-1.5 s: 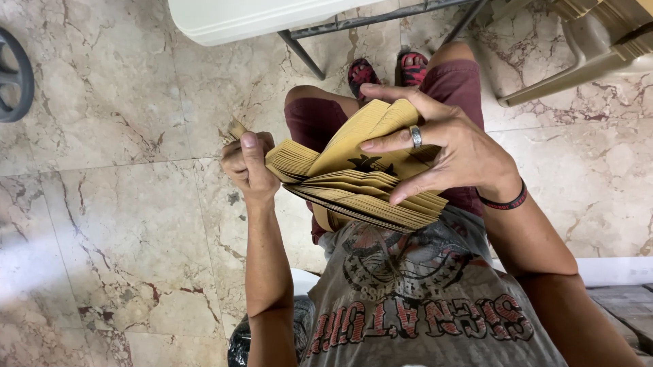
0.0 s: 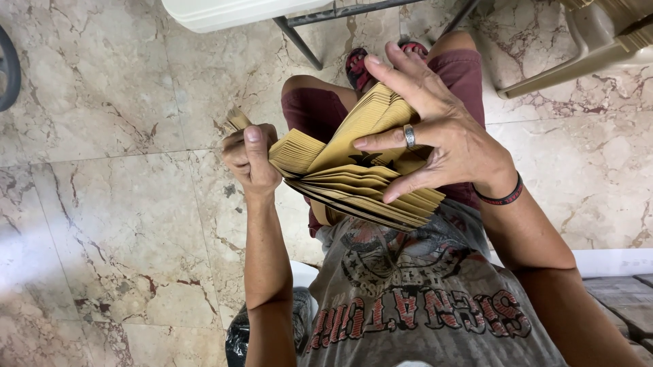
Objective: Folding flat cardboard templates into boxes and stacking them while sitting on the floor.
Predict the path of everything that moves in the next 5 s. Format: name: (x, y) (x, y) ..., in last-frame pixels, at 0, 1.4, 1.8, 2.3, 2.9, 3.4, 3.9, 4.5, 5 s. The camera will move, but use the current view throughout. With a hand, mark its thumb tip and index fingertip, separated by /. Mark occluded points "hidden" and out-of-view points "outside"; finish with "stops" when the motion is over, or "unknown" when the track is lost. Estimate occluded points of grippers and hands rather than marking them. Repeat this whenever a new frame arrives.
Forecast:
bundle of flat printed cardboard box templates: (357, 163) (352, 160) (352, 164) (348, 162) (347, 164) (347, 167) (341, 169) (345, 170) (346, 172)
left hand: (254, 129)/(260, 172) (261, 123)/(264, 168) (260, 123)/(265, 167) (262, 123)/(263, 167) (267, 125)/(266, 169) (267, 127)/(266, 170) (267, 124)/(268, 169) (273, 123)/(270, 168) (276, 124)/(272, 168)
right hand: (385, 206)/(363, 148) (385, 209)/(353, 151) (364, 147)/(347, 140) (362, 217)/(341, 156) (375, 210)/(349, 157) (380, 212)/(349, 157) (374, 163)/(340, 159) (369, 212)/(347, 161) (368, 195)/(350, 158)

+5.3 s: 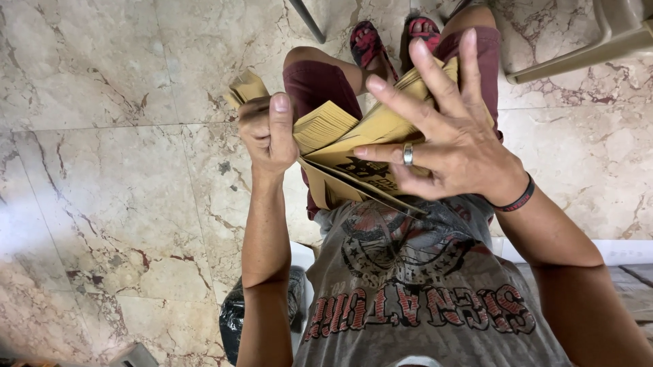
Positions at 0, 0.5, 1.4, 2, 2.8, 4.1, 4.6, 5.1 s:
bundle of flat printed cardboard box templates: (352, 155) (355, 160) (406, 125) (421, 116) (414, 117) (407, 114) (404, 115) (363, 183)
small batch of flat printed cardboard box templates: hidden hidden outside outside outside outside outside (411, 92)
left hand: (283, 98)/(278, 146) (288, 104)/(277, 151) (454, 52)/(424, 49) (473, 45)/(447, 40) (476, 55)/(436, 64) (465, 42)/(434, 49) (462, 25)/outside (307, 49)/(338, 74)
right hand: (387, 155)/(355, 145) (380, 210)/(359, 154) outside outside outside outside outside (460, 192)/(425, 175)

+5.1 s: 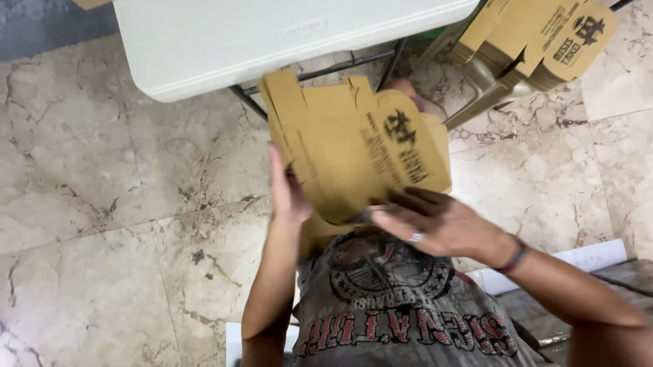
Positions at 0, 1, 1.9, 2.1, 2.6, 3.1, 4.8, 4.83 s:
bundle of flat printed cardboard box templates: (332, 226) (369, 172) (370, 170) (370, 170) (362, 173) (366, 128) (405, 156) (375, 162)
small batch of flat printed cardboard box templates: (352, 148) (373, 166) hidden hidden hidden hidden hidden hidden
left hand: (268, 129)/(298, 144) (333, 178)/(297, 149) (324, 173)/(340, 148) (323, 185)/(328, 152) (292, 227)/(276, 206) (310, 166)/(280, 149) unknown
right hand: (413, 220)/(381, 210) (418, 139)/(424, 137) (455, 178)/(451, 139) (422, 169)/(422, 148) (421, 164)/(421, 147) (421, 134)/(431, 126) (428, 158)/(442, 143) (419, 160)/(433, 147)

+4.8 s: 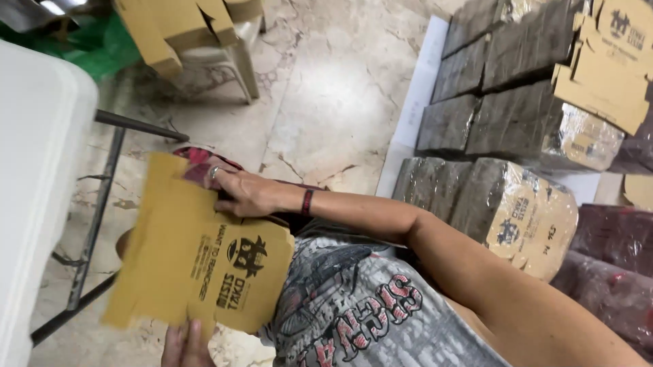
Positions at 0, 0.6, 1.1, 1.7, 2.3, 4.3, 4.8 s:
bundle of flat printed cardboard box templates: (199, 250) (212, 247) (213, 244) (210, 241) (219, 242) outside outside
left hand: (201, 325)/(202, 311) (227, 324)/(199, 311) (225, 314)/(202, 313) (216, 325)/(193, 323) (190, 314)/(195, 309) outside outside
right hand: (222, 207)/(216, 189) (250, 227)/(220, 198) (245, 212)/(220, 205) (249, 202)/(226, 199) (212, 209)/(217, 198) unknown

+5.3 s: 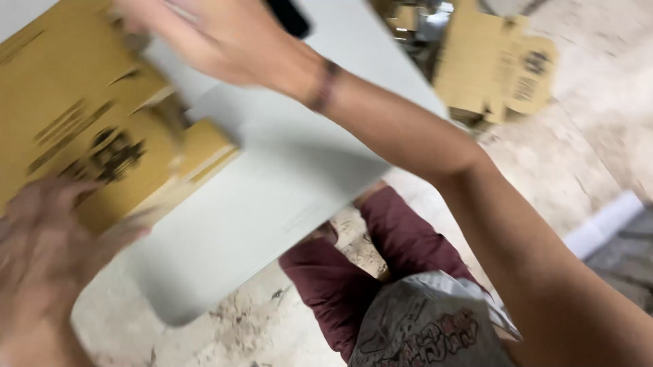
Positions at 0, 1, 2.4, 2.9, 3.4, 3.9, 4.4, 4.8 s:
bundle of flat printed cardboard box templates: (71, 117) (102, 103) (102, 103) (102, 103) hidden hidden hidden hidden
bundle of flat printed cardboard box templates: (492, 63) (481, 90) (527, 55) (499, 100) (349, 249) (319, 273) (324, 275) (332, 302)
left hand: (138, 240)/(96, 193) (447, 86)/(441, 91) (442, 85)/(440, 86) (409, 109)/(425, 112) (319, 298)/(315, 304) (276, 314)/(277, 292) (285, 310)/(281, 294) (292, 287)/(273, 277)
right hand: (143, 6)/(133, 27) (522, 102)/(537, 104) (579, 39)/(577, 52) (644, 134)/(641, 147) (435, 240)/(439, 236) (339, 219)/(350, 230) (331, 258)/(364, 248) (330, 291)/(358, 268)

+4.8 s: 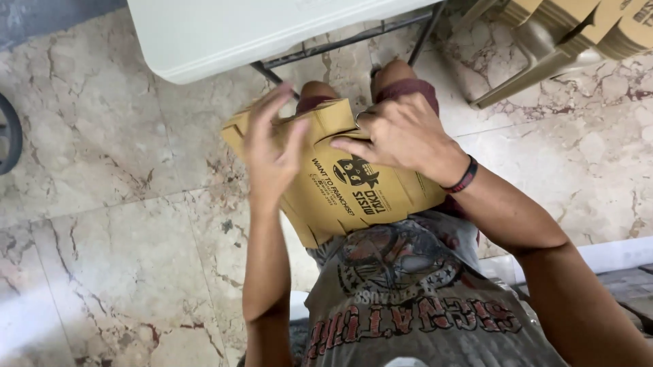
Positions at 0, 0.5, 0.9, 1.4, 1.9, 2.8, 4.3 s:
bundle of flat printed cardboard box templates: (337, 175) (346, 166) (370, 177) (384, 179) (389, 176) (394, 190) (375, 161)
left hand: (308, 111)/(291, 92) (311, 88)/(318, 121) (303, 107)/(303, 149) (303, 102)/(309, 146) (306, 135)/(301, 169) (322, 186)/(314, 207) (333, 80)/(326, 123)
right hand: (342, 146)/(379, 142) (347, 163)/(387, 149) (375, 162)/(394, 137) (435, 201)/(429, 133) (434, 189)/(441, 184) (434, 188)/(447, 186) (433, 136)/(434, 138)

